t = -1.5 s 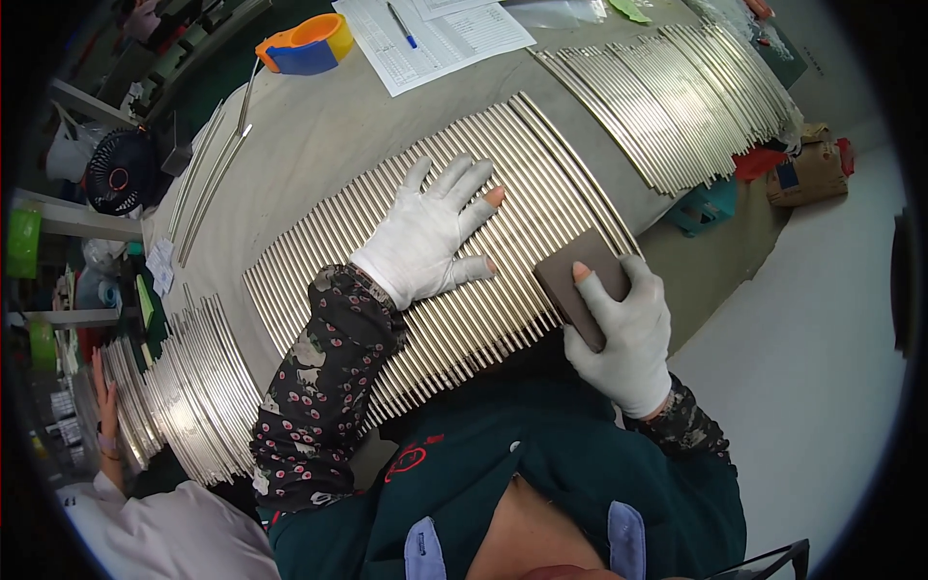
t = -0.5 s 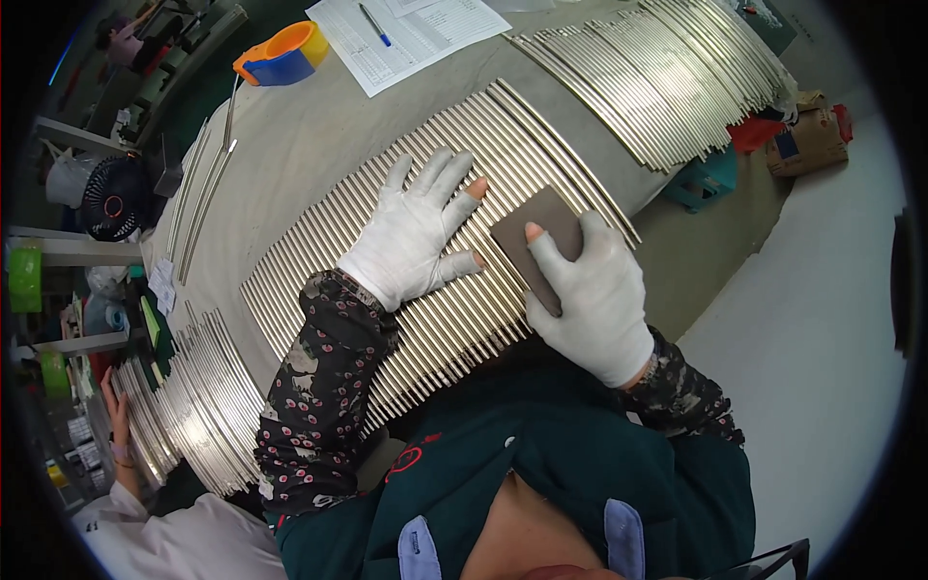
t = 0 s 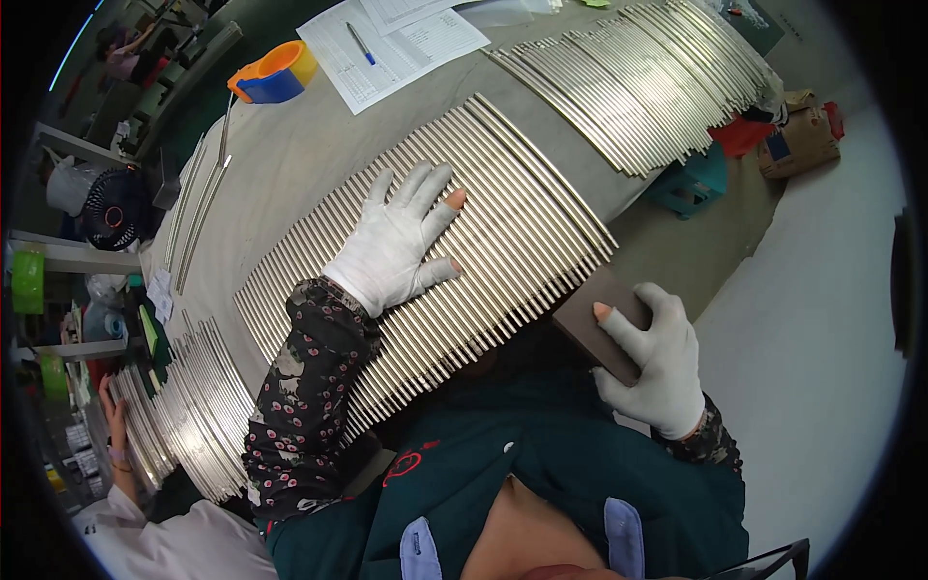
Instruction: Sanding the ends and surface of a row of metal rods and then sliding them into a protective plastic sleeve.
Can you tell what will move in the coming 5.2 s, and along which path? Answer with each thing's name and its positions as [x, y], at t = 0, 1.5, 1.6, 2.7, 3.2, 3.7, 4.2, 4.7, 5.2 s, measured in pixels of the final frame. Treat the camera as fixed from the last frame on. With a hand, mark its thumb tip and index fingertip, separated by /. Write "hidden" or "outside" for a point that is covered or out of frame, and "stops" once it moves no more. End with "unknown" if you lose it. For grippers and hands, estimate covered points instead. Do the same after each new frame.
brown sanding block: [605, 323] [647, 259] [672, 256] [673, 301] [634, 275] [580, 311] [509, 269] [568, 331] [555, 314]
row of metal rods: [423, 270] [431, 250] [430, 250] [421, 275] [412, 276] stops
left hand: [467, 273]/[466, 189] [547, 206]/[549, 150] [542, 202]/[549, 148] [459, 209]/[459, 125] [405, 254]/[397, 190] [450, 288]/[453, 210] [439, 287]/[440, 214] [443, 289]/[441, 214] [440, 295]/[439, 219]
right hand: [604, 364]/[602, 308] [627, 304]/[639, 250] [656, 292]/[673, 240] [667, 331]/[676, 281] [637, 311]/[641, 253] [580, 355]/[579, 294] [520, 319]/[509, 257] [570, 365]/[560, 307] [554, 358]/[549, 299]

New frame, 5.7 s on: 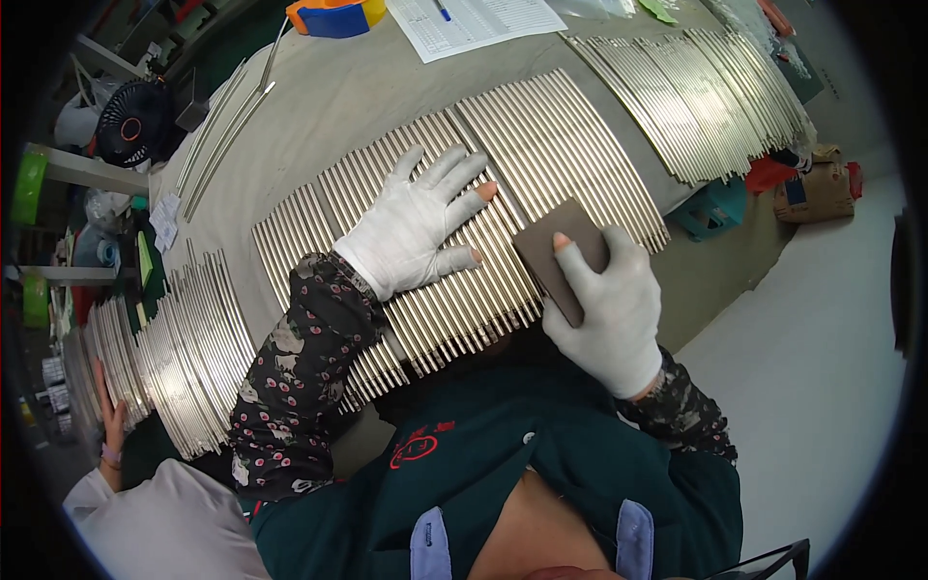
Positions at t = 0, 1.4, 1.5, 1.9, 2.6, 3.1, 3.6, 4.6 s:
brown sanding block: [563, 258] [606, 305] [623, 313] [578, 275] [612, 312] [598, 302] [582, 293] [564, 282]
right hand: [566, 309]/[568, 247] [594, 339]/[602, 280] [610, 355]/[625, 296] [567, 314]/[574, 256] [604, 355]/[611, 298] [591, 346]/[602, 287] [567, 322]/[575, 264] [561, 322]/[563, 263]

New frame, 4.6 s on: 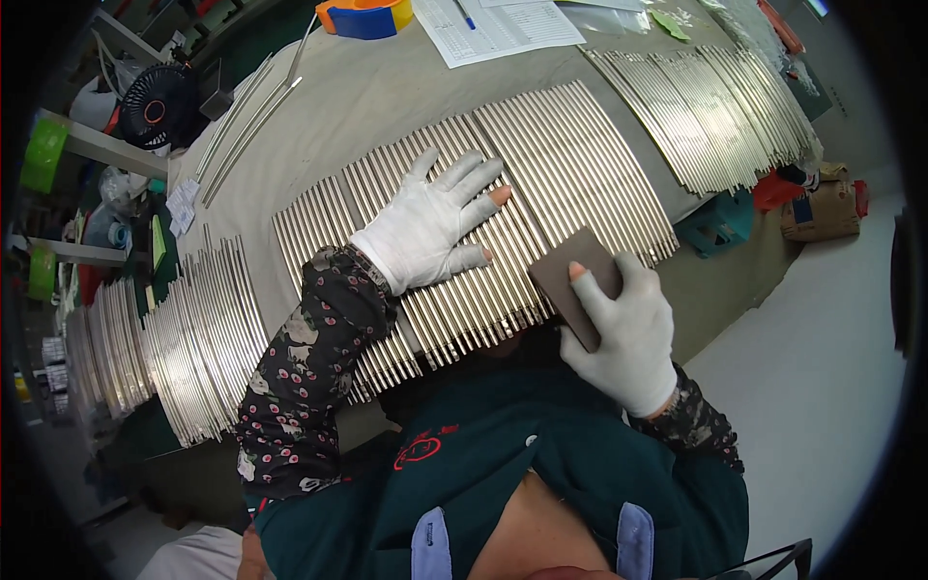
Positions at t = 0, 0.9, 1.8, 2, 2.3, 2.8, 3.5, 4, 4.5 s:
brown sanding block: [577, 284] [664, 295] [665, 315] [679, 306] [691, 303] [709, 288] [673, 123] hidden hidden
row of metal rods: hidden [480, 234] [489, 230] [492, 224] [496, 221] [477, 223] [468, 228] [476, 229] [473, 237]
right hand: [573, 324]/[577, 265] [644, 342]/[670, 283] [642, 355]/[670, 302] [660, 345]/[687, 295] [672, 335]/[699, 290] [691, 324]/[716, 273] [664, 146]/[687, 112] [611, 81]/[610, 60] [587, 37]/[591, 43]

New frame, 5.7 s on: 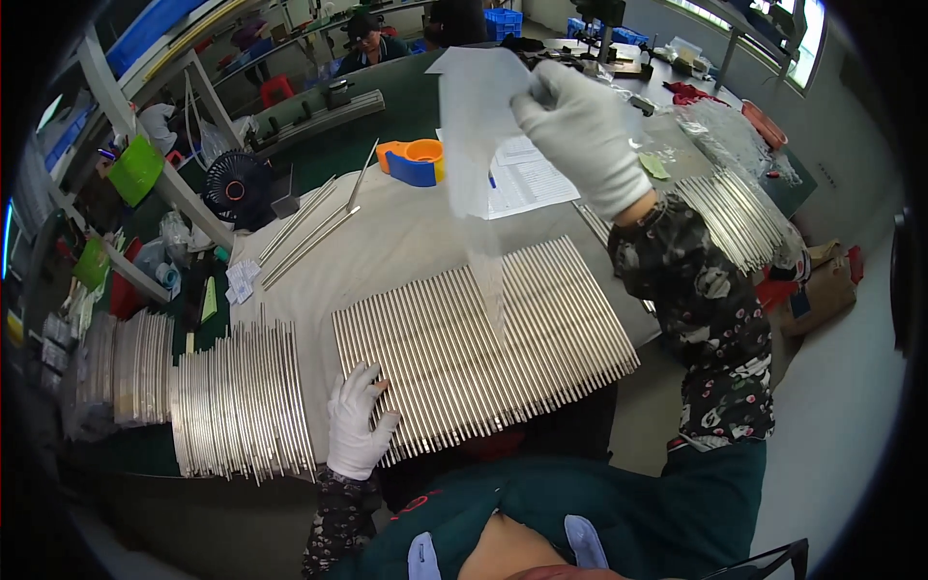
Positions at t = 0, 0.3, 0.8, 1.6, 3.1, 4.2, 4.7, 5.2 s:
clear plastic sleeve: [478, 181] [452, 224] [405, 322] [403, 287] [377, 292] stops
left hand: [400, 416]/[383, 386] [399, 420]/[379, 392] [402, 424]/[378, 394] [397, 357]/[385, 312] [390, 346]/[368, 308] [380, 356]/[360, 314] stops
right hand: [517, 97]/[531, 100] [508, 256]/[520, 241] [464, 326]/[474, 321] [429, 350]/[421, 304] [414, 348]/[422, 295] stops

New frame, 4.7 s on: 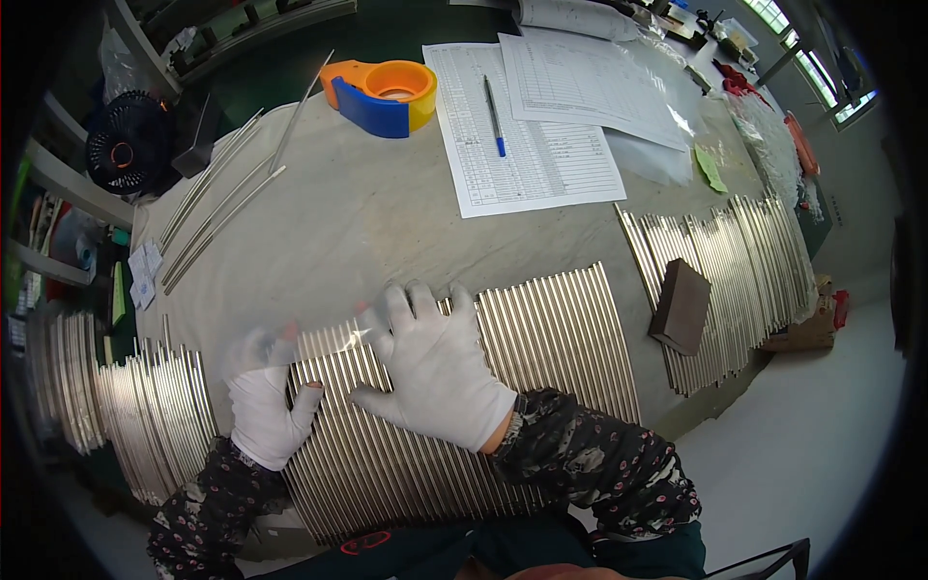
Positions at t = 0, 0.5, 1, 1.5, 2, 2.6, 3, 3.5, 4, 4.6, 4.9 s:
row of metal rods: [458, 405] [457, 405] [457, 404] [457, 405] [457, 404] [456, 405] [458, 404] [458, 405] [419, 425] [413, 453] [417, 467]
clear plastic sleeve: [312, 306] [310, 306] [310, 306] [310, 306] [310, 304] [309, 305] [311, 304] [311, 304] [298, 307] [305, 327] [305, 327]
left hand: [321, 387]/[289, 327] [322, 386]/[290, 329] [320, 384]/[290, 330] [319, 385]/[289, 329] [321, 384]/[290, 328] [320, 384]/[289, 330] [318, 384]/[289, 328] [316, 386]/[286, 331] [338, 367]/[309, 319] [344, 400]/[313, 339] [292, 497]/[292, 448]

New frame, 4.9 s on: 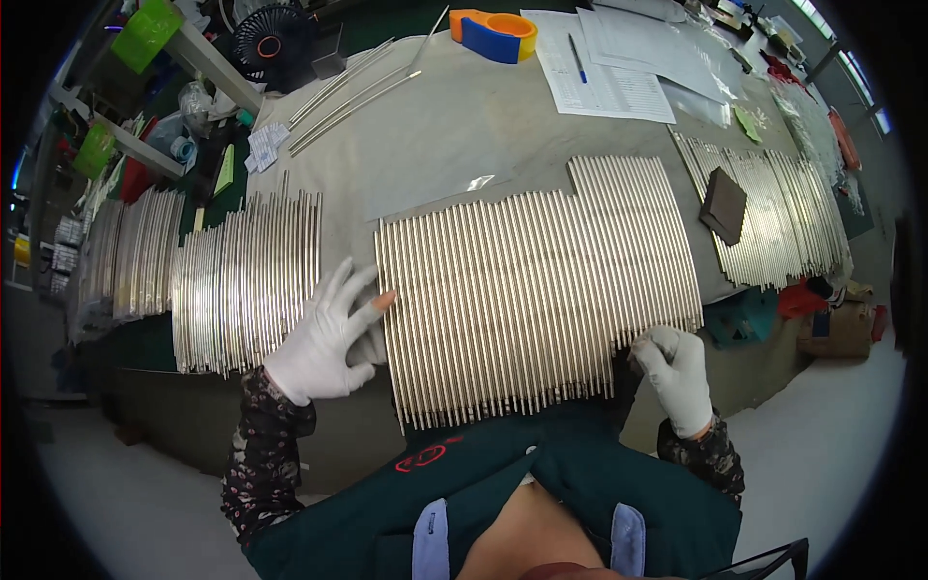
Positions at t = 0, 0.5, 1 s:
left hand: [370, 360]/[396, 287] [406, 364]/[456, 333] [407, 366]/[458, 333]
right hand: [624, 353]/[632, 360] [598, 364]/[583, 388] [591, 368]/[593, 388]

